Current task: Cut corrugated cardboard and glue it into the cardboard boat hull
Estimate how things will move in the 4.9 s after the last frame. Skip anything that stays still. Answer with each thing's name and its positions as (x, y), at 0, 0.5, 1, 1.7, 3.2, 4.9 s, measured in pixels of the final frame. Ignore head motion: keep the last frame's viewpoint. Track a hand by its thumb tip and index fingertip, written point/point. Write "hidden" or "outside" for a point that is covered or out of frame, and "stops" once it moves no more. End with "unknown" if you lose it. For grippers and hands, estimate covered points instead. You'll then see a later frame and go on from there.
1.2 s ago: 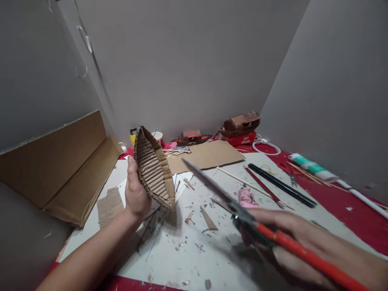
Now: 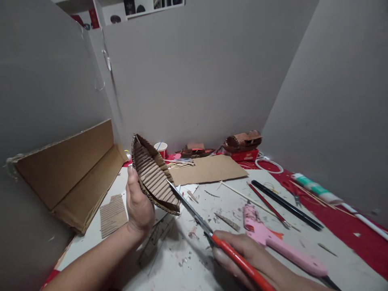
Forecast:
cardboard boat hull: hidden (164, 173) (173, 179) (172, 185) (199, 237) hidden
leaf-shaped corrugated cardboard piece: hidden (167, 176) (175, 182) (174, 185) (198, 235) (168, 187)
scissors with orange and green handles: (207, 230) (217, 223) (221, 225) (226, 228) (206, 190) (187, 172)
right hand: (208, 249)/(215, 269) (217, 245)/(227, 262) unknown

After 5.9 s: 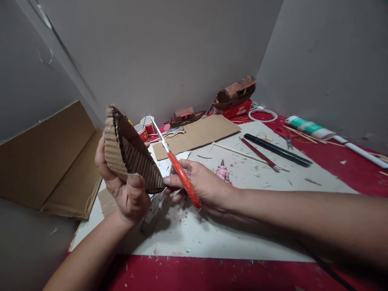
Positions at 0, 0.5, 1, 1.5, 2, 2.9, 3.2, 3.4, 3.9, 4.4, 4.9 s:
cardboard boat hull: (129, 152) (149, 166) (158, 173) (149, 174) (137, 175) stops
leaf-shaped corrugated cardboard piece: (139, 164) (135, 161) (192, 138) (150, 163) (130, 158) (148, 166) (148, 166) (150, 168) (156, 176) (161, 178) (167, 188)
scissors with orange and green handles: (168, 150) (176, 145) (255, 109) (219, 136) (218, 182) (215, 191) (215, 192) (218, 194) (219, 197) (224, 197) (225, 199)
right hand: (160, 184)/(170, 174) (167, 175)/(176, 167) (222, 143)/(231, 139) (191, 181)/(202, 166) (221, 218)/(215, 207) (221, 222)/(207, 198) (214, 221)/(216, 219) (216, 218)/(225, 223) (214, 220)/(218, 218) (223, 221)/(229, 219) (223, 219)/(227, 217)

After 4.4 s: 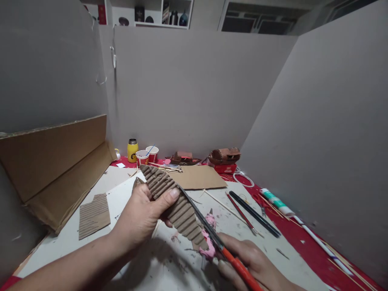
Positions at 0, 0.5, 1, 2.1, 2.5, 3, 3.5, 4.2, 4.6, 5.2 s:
leaf-shaped corrugated cardboard piece: (174, 204) (180, 214) (179, 206) (183, 214) (176, 190) (183, 197) (166, 192) (166, 196) (167, 196) (170, 196)
scissors with orange and green handles: (217, 242) (219, 243) (225, 228) (220, 242) (231, 197) (246, 173) (233, 226) (227, 230) (228, 231) (230, 238)
left hand: (183, 190)/(178, 198) (193, 199)/(184, 213) (182, 189)/(182, 200) (192, 200)/(185, 215) (176, 184)/(178, 194) (187, 197)/(193, 197) (179, 190)/(178, 195) (176, 195)/(173, 204) (178, 195)/(174, 205) (180, 192)/(179, 196)
right hand: (215, 266)/(218, 268) (216, 263)/(218, 264) (224, 247)/(217, 249) (216, 263)/(221, 271) (234, 229)/(217, 228) (211, 202)/(215, 195) (237, 259)/(228, 242) (236, 260)/(230, 255) (233, 258)/(233, 263) (223, 253)/(244, 266)

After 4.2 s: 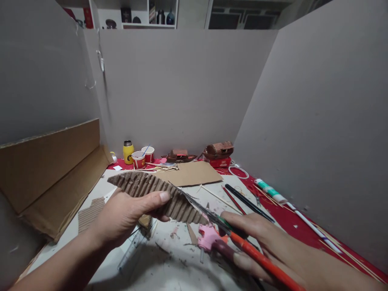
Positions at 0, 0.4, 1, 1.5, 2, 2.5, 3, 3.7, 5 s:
leaf-shaped corrugated cardboard piece: (158, 195) (159, 195) (161, 195) (166, 194) (174, 216) (150, 186) (154, 191) (157, 195) (161, 198)
scissors with orange and green handles: (219, 222) (220, 223) (223, 230) (232, 162) (211, 163) (204, 204) (193, 219) (196, 223) (197, 225)
left hand: (167, 194)/(166, 203) (169, 194)/(167, 203) (170, 190)/(171, 194) (172, 197)/(187, 205) (173, 186)/(182, 202) (151, 172)/(153, 167) (156, 177)/(155, 172) (159, 180)/(158, 177) (164, 182)/(163, 181)
right hand: (228, 250)/(223, 246) (224, 248)/(225, 253) (216, 244)/(237, 255) (193, 192)/(197, 186) (195, 195)/(204, 185) (206, 227)/(203, 232) (194, 245)/(191, 244) (194, 241)/(206, 252) (195, 239)/(206, 253)

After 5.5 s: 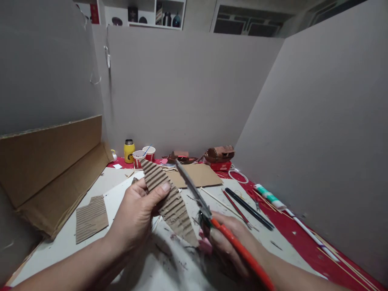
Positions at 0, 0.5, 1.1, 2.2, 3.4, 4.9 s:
cardboard boat hull: (148, 206) (148, 206) (148, 206) (148, 206) (149, 222) (155, 230)
leaf-shaped corrugated cardboard piece: (167, 200) (168, 197) (168, 194) (172, 193) (145, 203) (155, 216)
scissors with orange and green handles: (206, 212) (216, 221) (212, 227) hidden (229, 200) (229, 200)
left hand: (173, 183)/(172, 185) (171, 181)/(169, 186) (174, 184)/(172, 189) (174, 186)/(174, 181) (142, 202)/(145, 198) (151, 200)/(148, 204)
right hand: (206, 226)/(213, 242) (212, 239)/(215, 245) (208, 245)/(207, 253) (205, 194)/(202, 194) (145, 207)/(155, 203) (152, 191)/(157, 189)

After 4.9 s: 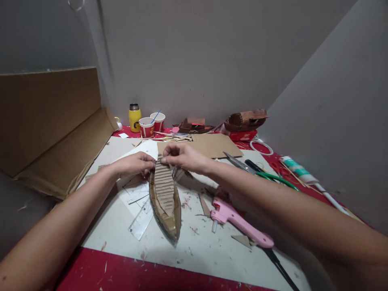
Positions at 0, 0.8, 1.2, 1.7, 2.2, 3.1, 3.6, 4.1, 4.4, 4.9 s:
cardboard boat hull: (165, 200) (165, 201) (165, 203) (164, 206) (165, 207) (164, 207) (174, 197) (233, 223) outside (233, 258)
leaf-shaped corrugated cardboard piece: (164, 186) (164, 196) (164, 199) (163, 203) (163, 204) (163, 204) (173, 194) (235, 222) outside (242, 263)
left hand: (159, 170)/(157, 174) (162, 168)/(160, 174) (160, 171)/(162, 174) (161, 177)/(166, 175) (163, 178)/(166, 176) (167, 181)/(169, 178) (177, 168)/(188, 156) (259, 224)/(232, 185) unknown
right hand: (160, 161)/(166, 159) (163, 172)/(166, 173) (162, 175)/(166, 172) (172, 188)/(163, 175) (173, 182)/(167, 174) (175, 220)/(177, 223) (187, 174)/(183, 172) (272, 195)/(257, 193) outside/(367, 282) (286, 227)/(257, 208)

